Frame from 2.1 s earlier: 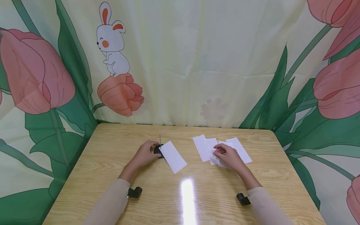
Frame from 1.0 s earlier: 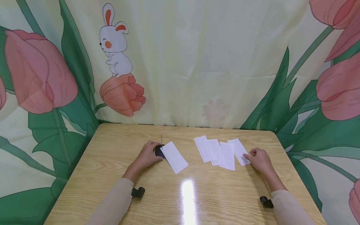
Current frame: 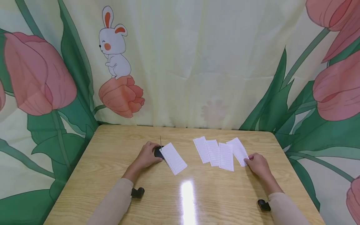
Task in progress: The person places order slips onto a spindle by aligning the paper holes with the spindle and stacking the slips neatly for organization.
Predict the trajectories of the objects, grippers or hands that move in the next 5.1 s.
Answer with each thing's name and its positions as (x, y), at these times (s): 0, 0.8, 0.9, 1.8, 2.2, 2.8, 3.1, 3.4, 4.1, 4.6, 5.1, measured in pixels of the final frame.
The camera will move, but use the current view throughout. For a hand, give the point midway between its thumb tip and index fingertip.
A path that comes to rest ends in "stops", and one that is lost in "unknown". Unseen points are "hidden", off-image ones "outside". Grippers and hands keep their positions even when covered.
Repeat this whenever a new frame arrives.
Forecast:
white printed order slip: (238, 152) (240, 153) (240, 153) (246, 144) (241, 142) (232, 135) (221, 132) (212, 130) (193, 128) (187, 128) (181, 133)
left hand: (163, 153) (163, 153) (163, 153) (163, 153) (162, 151) (159, 132) (161, 126) (165, 123) (173, 121) (173, 123) (169, 125)
right hand: (250, 160) (254, 158) (254, 158) (262, 149) (257, 146) (248, 138) (237, 135) (228, 133) (208, 130) (201, 130) (195, 136)

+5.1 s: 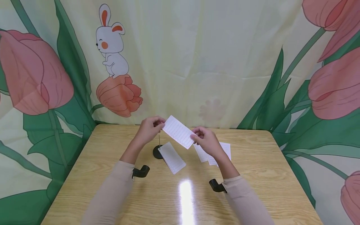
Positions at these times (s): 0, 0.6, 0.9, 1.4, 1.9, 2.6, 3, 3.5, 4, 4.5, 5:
white printed order slip: (179, 132) (174, 137) (174, 138) (174, 138) (174, 139) (174, 141) (173, 142) (173, 147) (172, 153) (172, 156) (172, 157)
left hand: (167, 124) (164, 128) (163, 129) (163, 130) (163, 130) (163, 131) (163, 132) (163, 136) (163, 143) (163, 146) (163, 147)
right hand: (193, 135) (187, 141) (186, 142) (187, 142) (186, 143) (185, 145) (185, 147) (184, 153) (184, 158) (183, 162) (182, 164)

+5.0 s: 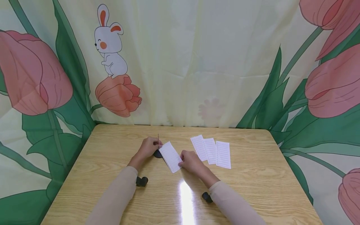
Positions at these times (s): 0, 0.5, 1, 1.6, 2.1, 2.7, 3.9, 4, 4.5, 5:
right hand: (182, 163) (185, 161) (209, 151) (225, 155) (229, 159) (232, 160) (235, 159) (235, 160) (236, 158) (238, 155)

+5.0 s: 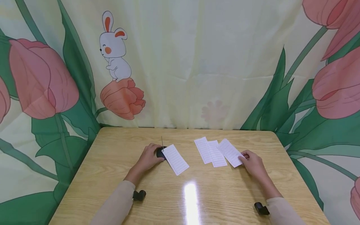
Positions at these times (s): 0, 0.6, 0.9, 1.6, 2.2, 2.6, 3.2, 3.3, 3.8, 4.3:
white printed order slip: (231, 153) (231, 146) (229, 141) (213, 133) (199, 131) (193, 130) (184, 135) (183, 136) (178, 139) (175, 140)
left hand: (165, 153) (164, 150) (161, 145) (163, 130) (176, 125) (178, 125) (172, 126) (171, 127) (168, 130) (165, 131)
right hand: (243, 157) (244, 150) (242, 144) (226, 135) (212, 133) (205, 132) (197, 139) (196, 141) (190, 144) (188, 145)

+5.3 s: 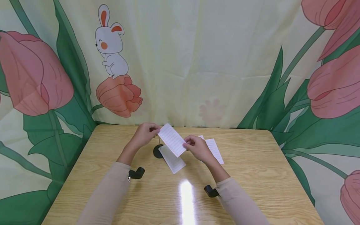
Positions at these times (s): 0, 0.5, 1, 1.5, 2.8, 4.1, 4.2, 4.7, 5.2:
white printed order slip: (173, 140) (173, 141) (172, 141) (172, 142) (172, 149) (172, 156) stops
left hand: (161, 131) (162, 132) (161, 132) (161, 132) (162, 140) (163, 147) stops
right hand: (185, 145) (185, 145) (185, 146) (184, 147) (183, 154) (182, 162) (182, 162) (182, 164) (185, 162)

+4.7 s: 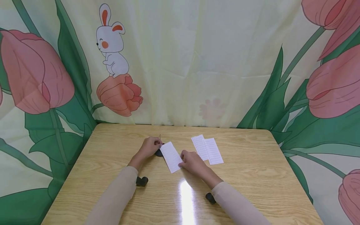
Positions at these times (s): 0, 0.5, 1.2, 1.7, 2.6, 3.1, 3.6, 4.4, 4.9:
white printed order slip: (213, 151) (213, 151) (213, 151) (213, 151) (214, 151) (213, 150) (213, 151) (217, 150) (219, 145)
right hand: (182, 163) (185, 161) (213, 152) (221, 156) (224, 159) (223, 159) (225, 158) (228, 154) (232, 149)

